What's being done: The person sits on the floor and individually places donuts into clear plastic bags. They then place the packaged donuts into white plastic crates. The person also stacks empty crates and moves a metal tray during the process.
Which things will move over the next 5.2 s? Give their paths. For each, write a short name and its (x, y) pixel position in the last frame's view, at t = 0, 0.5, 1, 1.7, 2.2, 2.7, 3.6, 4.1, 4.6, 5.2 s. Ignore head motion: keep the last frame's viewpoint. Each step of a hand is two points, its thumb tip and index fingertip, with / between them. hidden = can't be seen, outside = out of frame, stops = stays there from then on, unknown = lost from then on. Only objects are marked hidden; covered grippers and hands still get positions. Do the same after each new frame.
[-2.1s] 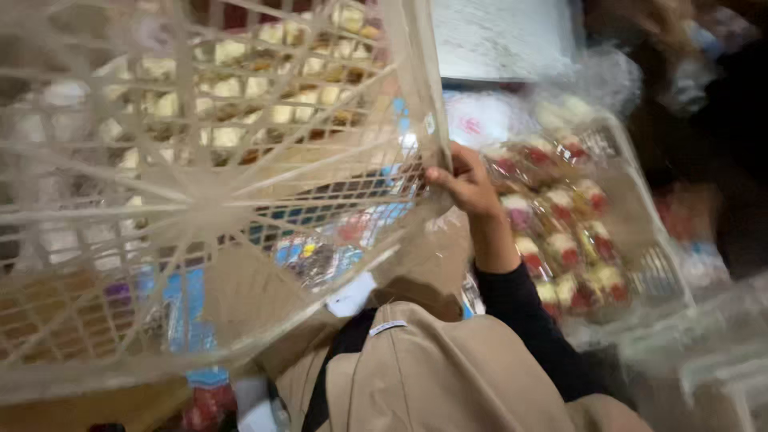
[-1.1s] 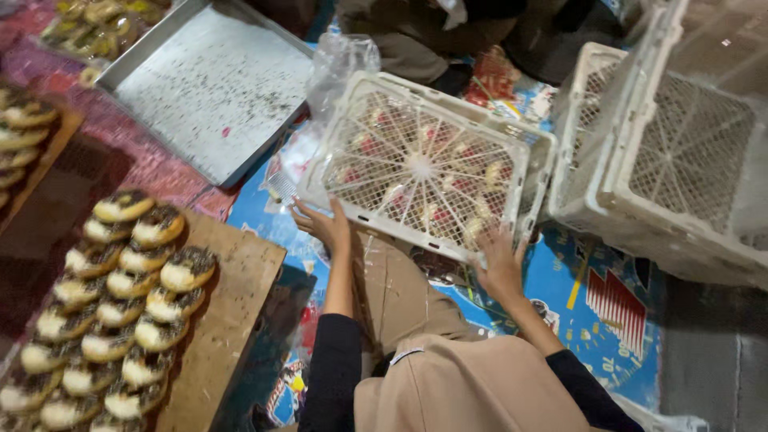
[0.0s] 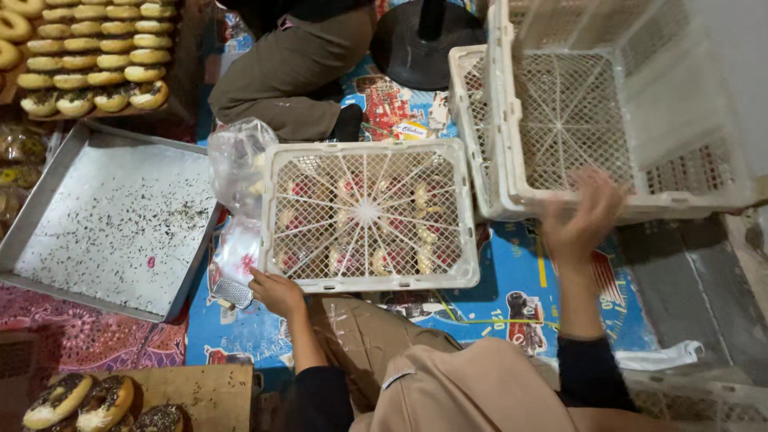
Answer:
white mesh crate lid: (366, 214) (365, 214) (365, 214) (365, 214) (365, 214) (365, 214) (366, 217) (370, 161) (464, 51) (576, 69)
white crate of bagged donuts: (366, 221) (366, 221) (366, 221) (366, 221) (366, 221) (366, 221) (365, 225) (370, 176) (457, 78) (564, 83)
stack of empty white crates: (606, 114) (628, 157) (648, 260) (631, 265) (649, 245) (649, 248) (643, 202) stops
left hand: (270, 273)/(250, 266) (300, 290)/(281, 290) (522, 353)/(496, 288) (522, 350)/(504, 294) (577, 328)/(577, 271) (421, 294)/(410, 289) (360, 290)/(354, 289) (352, 255)/(336, 248) (402, 114)/(388, 105) (527, 169)/(504, 155)
right hand: (541, 198)/(556, 186) (533, 286)/(554, 267) (606, 302)/(617, 278) (695, 244)/(715, 221) unknown

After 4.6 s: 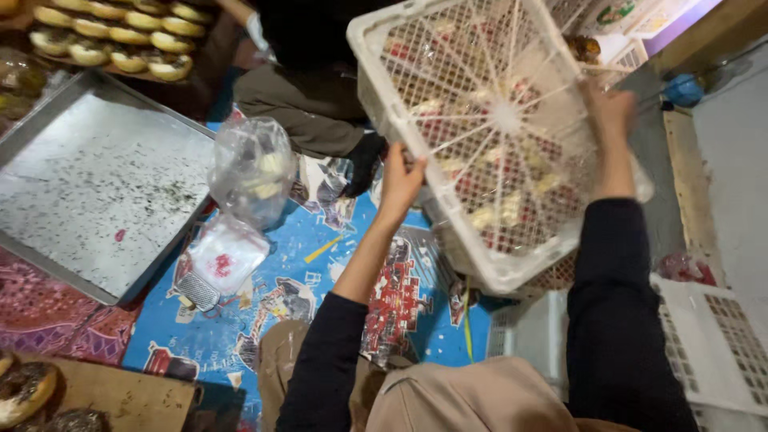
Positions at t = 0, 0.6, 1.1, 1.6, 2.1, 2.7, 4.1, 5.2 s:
white mesh crate lid: (504, 118) (605, 165) (605, 185) (598, 185) stops
white crate of bagged donuts: (490, 142) (591, 174) (592, 192) (564, 221) stops
stack of empty white crates: (684, 348) (684, 348) (684, 348) (684, 348) outside outside outside outside
empty white plastic crate: hidden hidden hidden hidden outside outside outside (551, 305)
left hand: (425, 160)/(414, 146) (532, 249)/(513, 227) (530, 276)/(513, 260) (516, 282)/(509, 268) outside outside outside outside
right hand: (572, 71)/(593, 103) (681, 161)/(708, 196) (686, 191)/(695, 226) (684, 176)/(728, 180) (722, 422)/(712, 382) outside/(688, 384) (672, 412)/(699, 385) (557, 332)/(587, 294)

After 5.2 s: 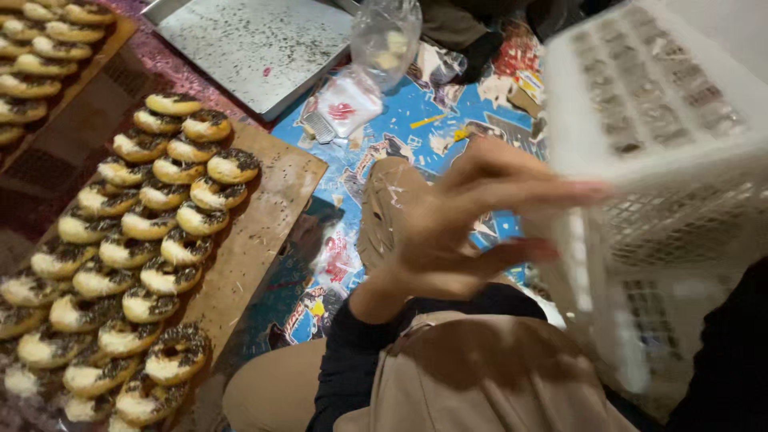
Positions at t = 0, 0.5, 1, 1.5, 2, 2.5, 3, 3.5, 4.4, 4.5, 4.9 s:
empty white plastic crate: (654, 180) (329, 51) (452, 69) (474, 125) (467, 132) (460, 135) stops
chocolate and cheese donut: (178, 354) (178, 354) (178, 354) (178, 354) (178, 354) (178, 354) (178, 354) (178, 354) (223, 274) (225, 276) (288, 307)
clear bag with red logo: hidden hidden hidden hidden hidden (336, 264) (327, 277) (249, 399) (272, 393) (268, 387) (275, 318)
left hand: (563, 261)/(578, 198) (349, 77)/(302, 61) (390, 109)/(363, 94) (409, 131)/(386, 126) (388, 272)/(381, 262) (349, 317)/(346, 314) (330, 301)/(311, 307) (242, 411)/(240, 400) (253, 412)/(243, 399) (250, 409)/(240, 396) (271, 337)/(249, 319)
right hand: (662, 189)/(702, 159) (623, 100)/(665, 49) (499, 54)/outside (464, 203)/(458, 181) (432, 216)/(428, 197) (290, 267)/(273, 256) (322, 268)/(318, 266) (291, 397)/(240, 373) (239, 293)/(237, 232) (238, 292)/(234, 229) (316, 320)/(279, 254)

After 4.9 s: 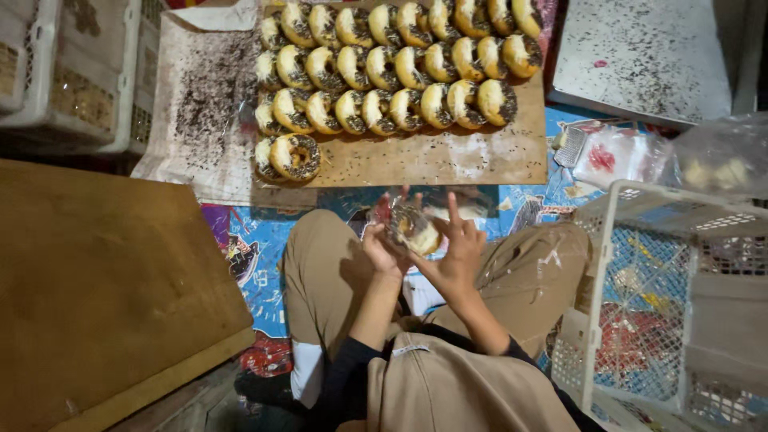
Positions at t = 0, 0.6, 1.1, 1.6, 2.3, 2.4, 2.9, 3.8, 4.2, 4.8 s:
chocolate and cheese donut: (414, 230) (391, 219) (413, 218) (466, 255) (373, 253) (375, 245) (361, 246) (382, 219) stops
clear bag with red logo: (394, 218) (378, 213) (403, 220) (465, 260) (369, 260) (372, 254) (360, 251) (382, 224) stops
clear bag with red logo: hidden hidden hidden hidden hidden hidden (450, 225) (444, 229) (461, 223) (277, 250)
left hand: (375, 222)/(381, 196) (375, 218)/(386, 178) (406, 223)/(414, 196) (437, 241)/(437, 232) (347, 217)/(346, 217) (341, 205)/(339, 208) (343, 251)/(338, 258) (429, 241)/(423, 231) (467, 261)/(471, 248) (252, 256)/(259, 246)
right hand: (408, 254)/(454, 196) (393, 244)/(445, 182) (429, 224)/(454, 183) (466, 232)/(468, 195) (450, 255)/(441, 214) (400, 238)/(400, 214) (420, 232)/(423, 232) (450, 222)/(451, 219) (448, 251)/(449, 222) (315, 179)/(331, 123)

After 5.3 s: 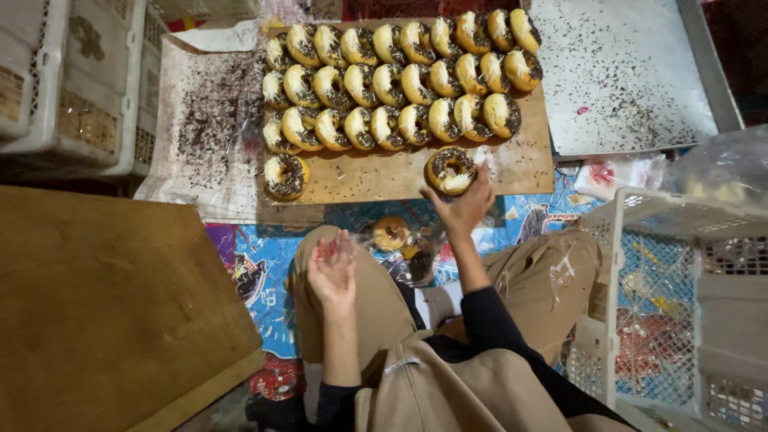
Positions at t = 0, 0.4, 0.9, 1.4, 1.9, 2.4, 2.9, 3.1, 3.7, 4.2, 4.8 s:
chocolate and cheese donut: (450, 172) (430, 239) (414, 237) (449, 245) (486, 245) (404, 264) (365, 285) (385, 238) (395, 238) stops
chocolate and cheese donut: (286, 176) (286, 176) (286, 176) (286, 176) (286, 176) (286, 176) (286, 176) (286, 176) (286, 176) (285, 177) (456, 169)
clear bag with red logo: (335, 252) (365, 233) (405, 230) (448, 250) (493, 253) (408, 275) (366, 290) (386, 243) (395, 241) stops
clear bag with red logo: hidden hidden hidden hidden hidden hidden (447, 248) (453, 239) (461, 239) (253, 287) (319, 256)
left hand: (314, 250)/(323, 243) (346, 230)/(352, 222) (388, 233)/(392, 197) (429, 237)/(423, 223) (466, 268)/(462, 263) (379, 229)/(378, 228) (348, 285)/(340, 297) (363, 240)/(357, 245) (465, 253)/(474, 248) (232, 289)/(239, 282) (297, 256)/(307, 247)
right hand: (425, 191)/(485, 163) (417, 260)/(474, 203) (424, 255)/(480, 202) (464, 268)/(462, 224) (472, 275)/(475, 264) (438, 261)/(431, 238) (407, 260)/(410, 264) (453, 226)/(458, 221) (461, 259)/(450, 241) (290, 211)/(305, 179) (472, 196)/(500, 149)

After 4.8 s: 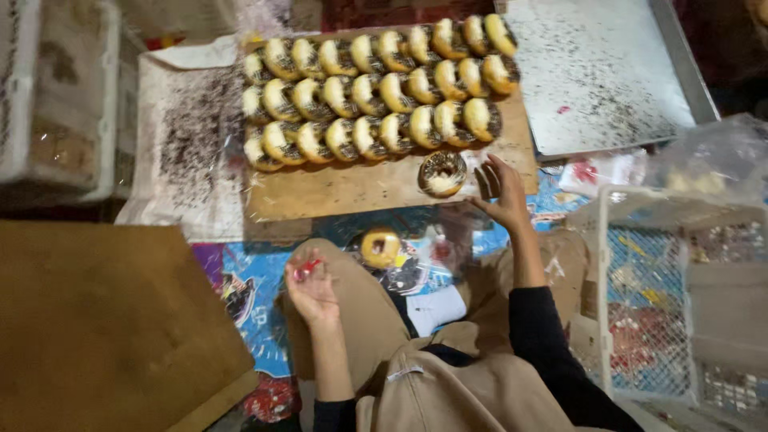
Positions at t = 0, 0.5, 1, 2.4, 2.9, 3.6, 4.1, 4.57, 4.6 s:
chocolate and cheese donut: (442, 174) (437, 196) (387, 235) (451, 287) (426, 258) (346, 322) (340, 288) (379, 250) (379, 250)
clear bag with red logo: (310, 269) (348, 236) (374, 233) (462, 291) (454, 257) (349, 330) (343, 295) (379, 255) (380, 255)
left hand: (287, 270)/(296, 260) (324, 235)/(338, 224) (350, 230)/(364, 204) (433, 253)/(427, 246) (426, 273)/(427, 268) (321, 299)/(319, 299) (322, 303)/(320, 306) (361, 250)/(353, 249) (362, 249)/(353, 246)
right hand: (459, 201)/(484, 152) (429, 218)/(487, 169) (398, 262)/(437, 197) (467, 258)/(459, 220) (433, 277)/(432, 269) (369, 305)/(372, 282) (363, 295)/(368, 304) (441, 231)/(446, 236) (441, 232)/(444, 236)

